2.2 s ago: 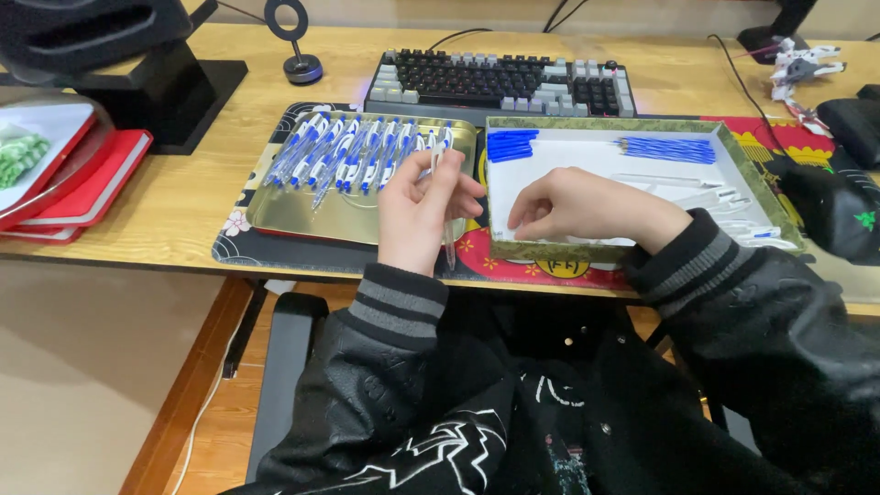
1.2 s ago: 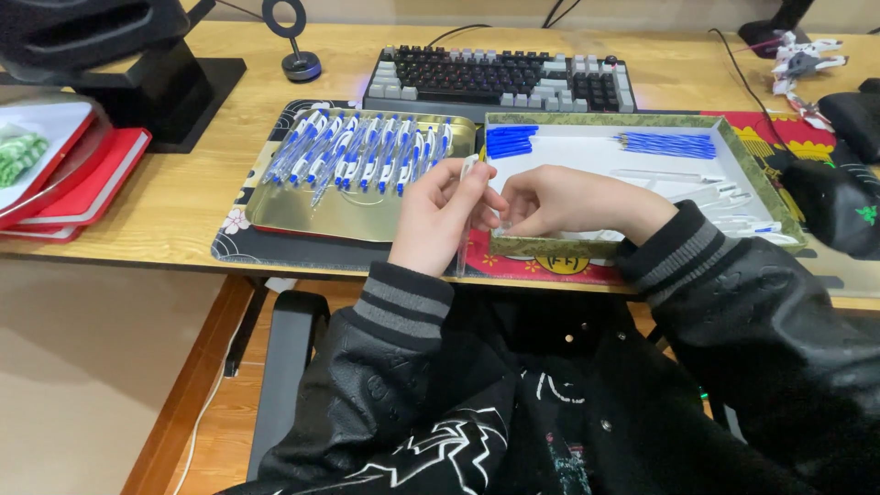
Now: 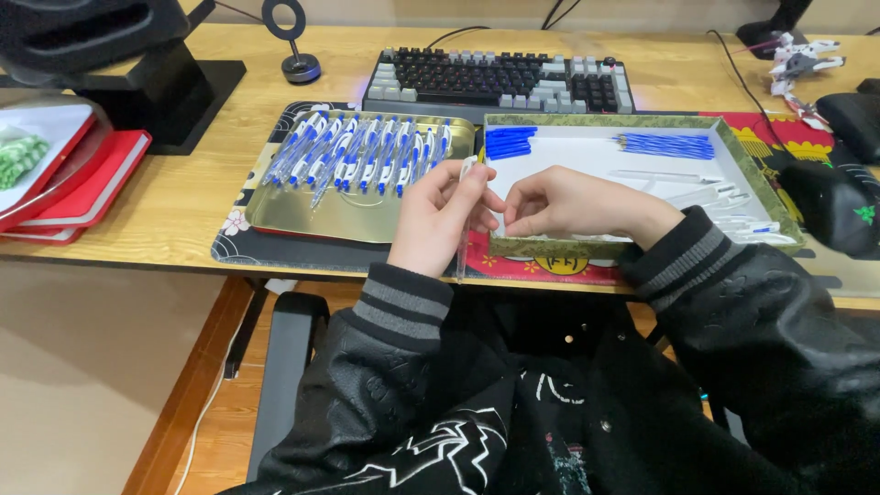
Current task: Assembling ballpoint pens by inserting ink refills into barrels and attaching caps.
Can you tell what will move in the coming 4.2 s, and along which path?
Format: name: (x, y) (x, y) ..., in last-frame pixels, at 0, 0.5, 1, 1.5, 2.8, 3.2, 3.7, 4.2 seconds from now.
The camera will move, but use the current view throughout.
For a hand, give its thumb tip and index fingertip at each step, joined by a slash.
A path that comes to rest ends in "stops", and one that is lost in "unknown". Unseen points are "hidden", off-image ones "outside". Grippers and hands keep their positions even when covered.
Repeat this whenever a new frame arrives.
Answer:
clear pen barrel with white clip: (463, 217) (473, 194) (471, 208) (480, 209) (471, 203) (474, 207) stops
left hand: (480, 168)/(494, 172) (504, 183)/(507, 170) (505, 193)/(508, 182) (518, 197)/(517, 184) (501, 183)/(509, 180) (506, 188)/(514, 186) (511, 193)/(519, 191) (513, 192)/(520, 190)
right hand: (507, 237)/(508, 231) (501, 193)/(506, 206) (517, 185)/(516, 173) (515, 182)/(519, 177) (643, 154)/(636, 162) (650, 150)/(648, 161) (657, 153)/(659, 170) (660, 161)/(656, 180)

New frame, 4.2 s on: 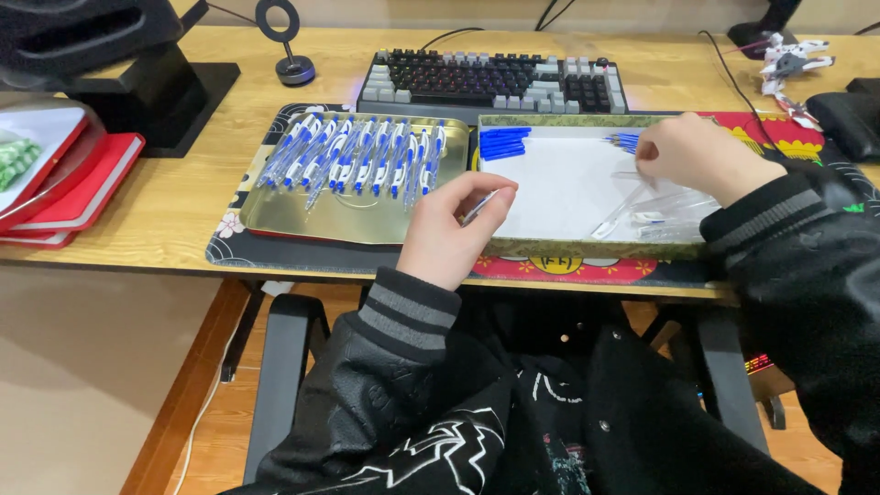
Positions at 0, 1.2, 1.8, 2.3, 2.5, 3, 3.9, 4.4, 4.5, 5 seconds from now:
blue ink refill: hidden (657, 150) (653, 154) (567, 180) (566, 181) (555, 187) hidden hidden hidden hidden
left hand: (507, 193)/(515, 191) (507, 196)/(515, 194) (510, 196)/(517, 194) (503, 193)/(505, 191) (502, 195)/(505, 194) (522, 204)/(525, 196) (509, 197)/(510, 187) stops
right hand: (653, 160)/(650, 179) (668, 162)/(667, 164) (657, 165)/(658, 169) (567, 181)/(561, 189) (563, 181)/(557, 190) (553, 195)/(546, 195) (546, 171)/(549, 166) (541, 169)/(542, 157) (541, 170)/(538, 162) (538, 163)/(530, 144)

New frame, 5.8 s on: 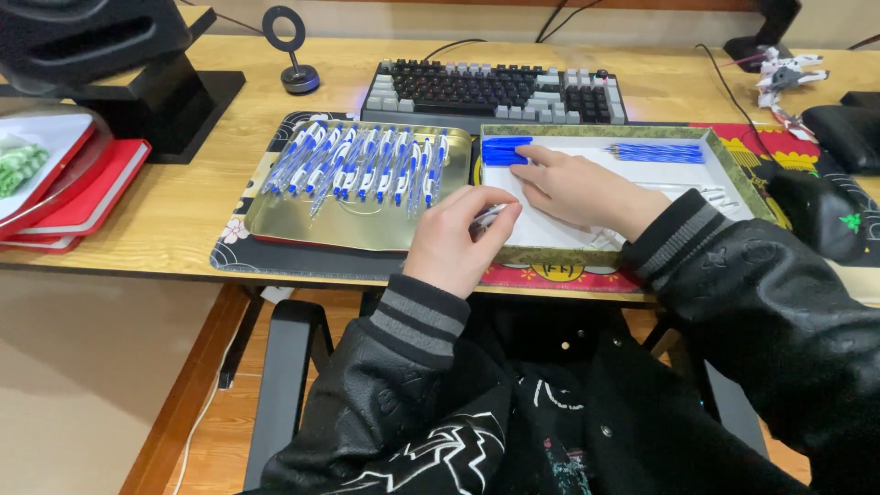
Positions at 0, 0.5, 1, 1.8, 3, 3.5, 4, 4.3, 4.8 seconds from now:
clear pen barrel with white clip: (481, 220) (483, 221) (483, 220) (477, 222) (489, 229) (492, 231) (489, 228) (501, 238) (537, 240)
blue pen plunger cap: (503, 162) (502, 167) (520, 180) (536, 148) (568, 191) (551, 193) (538, 201) (548, 221) (563, 222)
left hand: (514, 209)/(515, 198) (516, 209)/(517, 199) (516, 211)/(518, 200) (515, 211)/(520, 198) (534, 210)/(540, 212) (535, 212)/(539, 207) (539, 212)/(542, 205) (545, 232)/(549, 230) (561, 246)/(567, 219)
right hand: (524, 186)/(513, 172) (523, 189)/(516, 183) (518, 189)/(511, 174) (542, 163)/(524, 143) (550, 214)/(562, 185) (565, 173)/(575, 173) (543, 202)/(549, 205) (563, 222)/(557, 240) (590, 248)/(561, 218)

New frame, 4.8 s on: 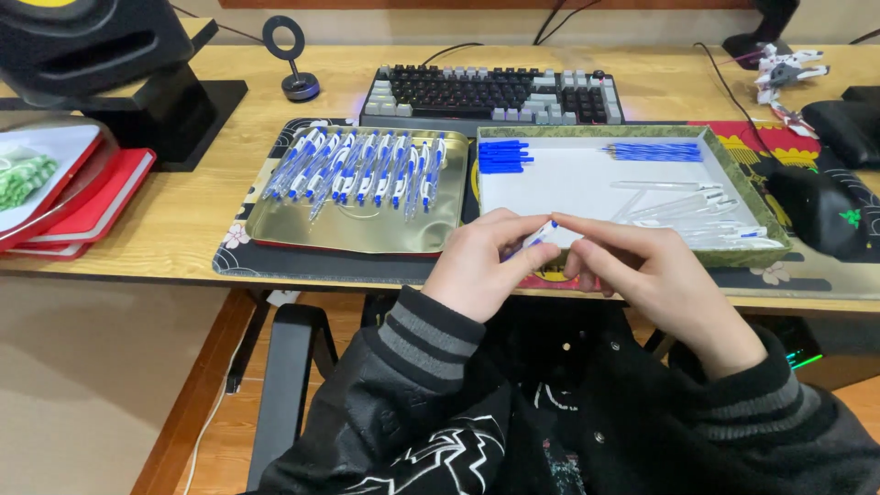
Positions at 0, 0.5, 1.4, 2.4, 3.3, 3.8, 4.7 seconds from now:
clear pen barrel with white clip: (528, 242) (492, 213) (439, 178) (453, 192) (442, 165) stops
blue pen plunger cap: (553, 224) (515, 192) (465, 150) (456, 215) hidden hidden hidden
left hand: (551, 248)/(558, 221) (511, 213)/(530, 177) (466, 170)/(467, 156) (450, 219)/(461, 196) (456, 211)/(449, 196) (455, 206)/(447, 188) (461, 203)/(458, 194)
right hand: (580, 249)/(552, 220) (594, 233)/(566, 227) (594, 235)/(566, 237) (588, 240)/(564, 242) (677, 196)/(652, 203) (670, 211)/(665, 196) (674, 210)/(670, 209)

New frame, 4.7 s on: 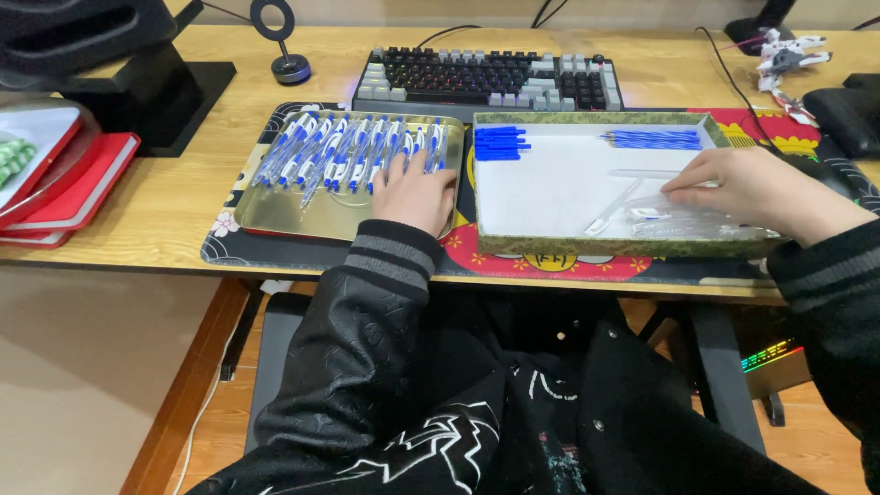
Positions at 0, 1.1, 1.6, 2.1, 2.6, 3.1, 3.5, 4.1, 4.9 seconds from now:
clear pen barrel with white clip: (668, 195) (604, 149) (544, 152) (533, 157) (527, 142) (528, 144) (517, 127) (513, 135) (431, 194)
left hand: (457, 189)/(454, 179) (533, 187)/(533, 154) (507, 193)/(514, 163) (509, 193)/(512, 165) (498, 184)/(502, 159) (503, 189)/(506, 165) (491, 177)/(482, 165) (480, 167)/(471, 158) (424, 141)/(440, 129)
right hand: (674, 196)/(669, 196) (602, 150)/(596, 153) (514, 220)/(506, 213) (502, 237)/(502, 224) (500, 242)/(497, 233) (509, 233)/(511, 231) (506, 237)/(523, 233) (500, 219)/(515, 224) (544, 157)/(537, 156)

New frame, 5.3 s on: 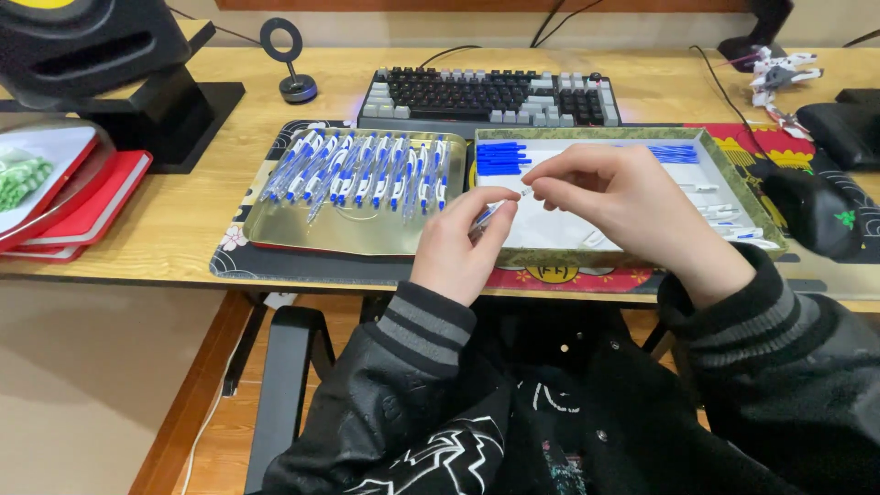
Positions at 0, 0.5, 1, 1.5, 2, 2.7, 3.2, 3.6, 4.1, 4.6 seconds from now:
blue ink refill: hidden hidden hidden hidden hidden (600, 142) (557, 200) (548, 199) (498, 218) hidden
small metal spring: (525, 191) (509, 200) hidden hidden hidden hidden hidden hidden hidden hidden
left hand: (513, 208)/(519, 195) (511, 208)/(517, 198) (512, 203)/(520, 194) (510, 206)/(517, 196) (512, 207)/(520, 197) (502, 204)/(513, 205) (512, 215)/(515, 214) (504, 214)/(505, 213) (519, 218)/(510, 218) (495, 206)/(498, 209)
right hand: (540, 190)/(524, 184) (516, 197)/(500, 192) (589, 165)/(585, 159) (618, 167)/(611, 170) (619, 164)/(623, 163) (570, 149)/(567, 148) (532, 215)/(527, 222) (570, 174)/(563, 181) (534, 159)/(518, 179) (702, 124)/(687, 135)

